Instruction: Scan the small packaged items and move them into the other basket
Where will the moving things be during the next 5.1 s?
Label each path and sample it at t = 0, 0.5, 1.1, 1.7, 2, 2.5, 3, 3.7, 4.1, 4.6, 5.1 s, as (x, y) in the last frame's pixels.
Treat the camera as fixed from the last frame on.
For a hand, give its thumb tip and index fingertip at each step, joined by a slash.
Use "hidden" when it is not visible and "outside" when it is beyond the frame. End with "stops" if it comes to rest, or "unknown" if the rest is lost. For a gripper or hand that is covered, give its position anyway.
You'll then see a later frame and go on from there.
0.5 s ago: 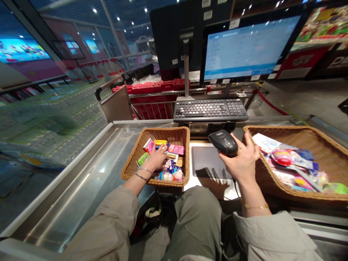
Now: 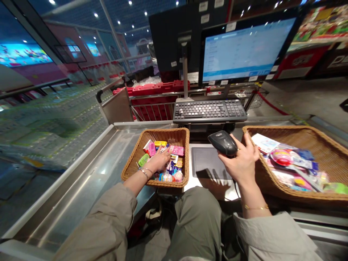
black handheld barcode scanner: (222, 143) (223, 143) (224, 144) (223, 144) (224, 144) (225, 144) (224, 144) (221, 144) (219, 146) stops
flat pink and dark red package: hidden hidden (165, 155) (165, 154) (166, 155) (166, 155) (167, 151) (181, 131) (197, 133) (202, 132) (203, 133)
left hand: (165, 167)/(170, 163) (169, 158)/(170, 149) (159, 161)/(159, 152) (161, 159)/(159, 156) (160, 160)/(157, 156) (161, 159)/(156, 156) (160, 148)/(162, 144) (174, 138)/(174, 129) (188, 138)/(190, 128) (193, 138)/(194, 128) (194, 137)/(195, 128)
right hand: (219, 151)/(224, 140) (220, 151)/(226, 139) (220, 151)/(225, 140) (219, 151)/(225, 140) (220, 150)/(226, 141) (221, 151)/(227, 141) (222, 151)/(226, 142) (221, 153)/(223, 148) (220, 155)/(222, 152) stops

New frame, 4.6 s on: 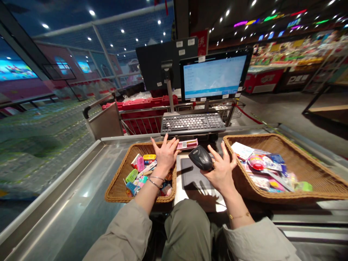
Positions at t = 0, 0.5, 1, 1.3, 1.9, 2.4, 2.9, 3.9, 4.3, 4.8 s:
black handheld barcode scanner: (201, 158) (201, 158) (202, 159) (210, 156) (247, 152) (295, 155) (320, 162) (301, 158) (262, 152) (210, 151)
flat pink and dark red package: (187, 144) (188, 145) (190, 143) (194, 142) (219, 139) (241, 141) (254, 145) hidden hidden (271, 155)
left hand: (179, 150)/(180, 141) (180, 149)/(180, 141) (182, 149)/(182, 140) (185, 147)/(187, 138) (209, 143)/(211, 133) (229, 144)/(233, 134) (243, 145)/(247, 137) (244, 152)/(240, 135) (217, 158)/(212, 140) (173, 160)/(170, 146)
right hand: (204, 166)/(205, 164) (204, 166)/(205, 164) (205, 166)/(206, 163) (212, 164)/(213, 160) (240, 158)/(251, 149) (279, 160)/(300, 154) (300, 165)/(320, 164) (285, 162)/(304, 159) (249, 158)/(265, 151) (207, 159)/(212, 149)

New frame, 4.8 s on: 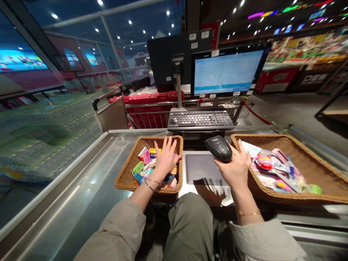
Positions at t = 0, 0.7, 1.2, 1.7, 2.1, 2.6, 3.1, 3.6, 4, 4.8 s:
black handheld barcode scanner: (219, 148) (204, 150) (204, 151) (205, 151) (205, 152) (206, 151) (206, 152) (205, 153) (206, 153) (218, 150)
slim brown package with white barcode label: hidden hidden hidden (160, 161) (168, 145) (182, 139) (187, 139) (188, 139) (189, 139) (198, 137)
left hand: (180, 154)/(177, 141) (158, 165)/(159, 156) (154, 164)/(157, 165) (156, 157)/(160, 156) (160, 147)/(166, 143) (171, 142)/(178, 137) (180, 142)/(183, 137) (181, 142)/(185, 137) (181, 141)/(185, 137) (191, 139)/(195, 136)
right hand: (215, 155)/(220, 146) (201, 157)/(204, 153) (203, 158)/(204, 153) (204, 159)/(205, 154) (204, 159)/(205, 155) (205, 159)/(206, 152) (206, 159)/(206, 154) (206, 160)/(206, 155) (206, 160)/(206, 156) (217, 158)/(219, 152)

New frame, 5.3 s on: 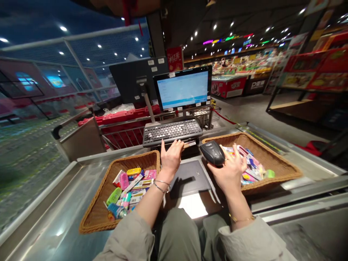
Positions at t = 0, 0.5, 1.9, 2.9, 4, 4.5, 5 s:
black handheld barcode scanner: (213, 153) (247, 151) (241, 152) (188, 161) stops
slim brown package with white barcode label: (189, 145) (212, 144) hidden hidden hidden hidden hidden
small blue bottle-shaped package: (115, 210) (115, 210) (115, 210) hidden (126, 214) (129, 188) (138, 179)
left hand: (183, 148)/(185, 144) (203, 146)/(207, 142) (210, 164)/(199, 144) (139, 194)/(143, 177) (116, 222)/(130, 210) (130, 195)/(131, 186) (140, 179)/(135, 176)
right hand: (209, 160)/(213, 153) (238, 157)/(248, 152) (234, 158)/(244, 152) (185, 169)/(190, 159) (186, 170)/(189, 162) stops

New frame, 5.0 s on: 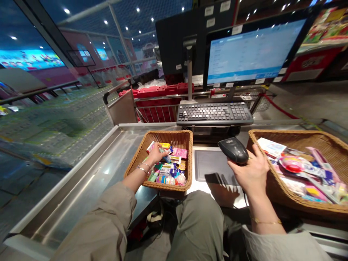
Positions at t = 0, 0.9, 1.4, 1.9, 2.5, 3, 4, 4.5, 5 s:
black handheld barcode scanner: (233, 150) (234, 150) (234, 150) (235, 151) (235, 151) (235, 152) (243, 151) (285, 153) (333, 164)
small blue bottle-shaped package: (166, 152) (169, 151) (186, 138) (206, 136) (212, 135) (212, 135) (218, 134) (240, 134) (267, 142)
left hand: (169, 152)/(164, 148) (165, 154)/(165, 148) (180, 143)/(179, 135) (199, 142)/(197, 131) (204, 142)/(203, 130) (205, 142)/(204, 130) (211, 140)/(211, 129) (232, 140)/(233, 127) (260, 146)/(264, 134)
right hand: (229, 158)/(234, 151) (230, 158)/(235, 151) (232, 158)/(235, 151) (232, 159)/(235, 154) (232, 159)/(235, 153) (232, 160)/(235, 153) (240, 158)/(245, 151) (275, 157)/(290, 149) unknown

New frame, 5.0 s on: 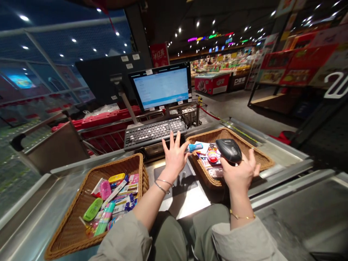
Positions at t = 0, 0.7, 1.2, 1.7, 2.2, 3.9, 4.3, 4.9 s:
black handheld barcode scanner: (221, 154) (257, 153) (251, 152) (216, 152) (177, 158) (170, 161) stops
small blue bottle-shaped package: (195, 147) (227, 152) (236, 159) (247, 167) stops
small orange-red wrapped item: hidden hidden hidden hidden hidden (125, 195) (125, 194) (122, 184)
left hand: (189, 153)/(189, 143) (223, 157)/(221, 145) (209, 151)/(205, 140) (173, 166)/(167, 154) (131, 179)/(126, 170) (127, 198)/(127, 195) (126, 202)/(126, 196) (125, 188)/(125, 181)

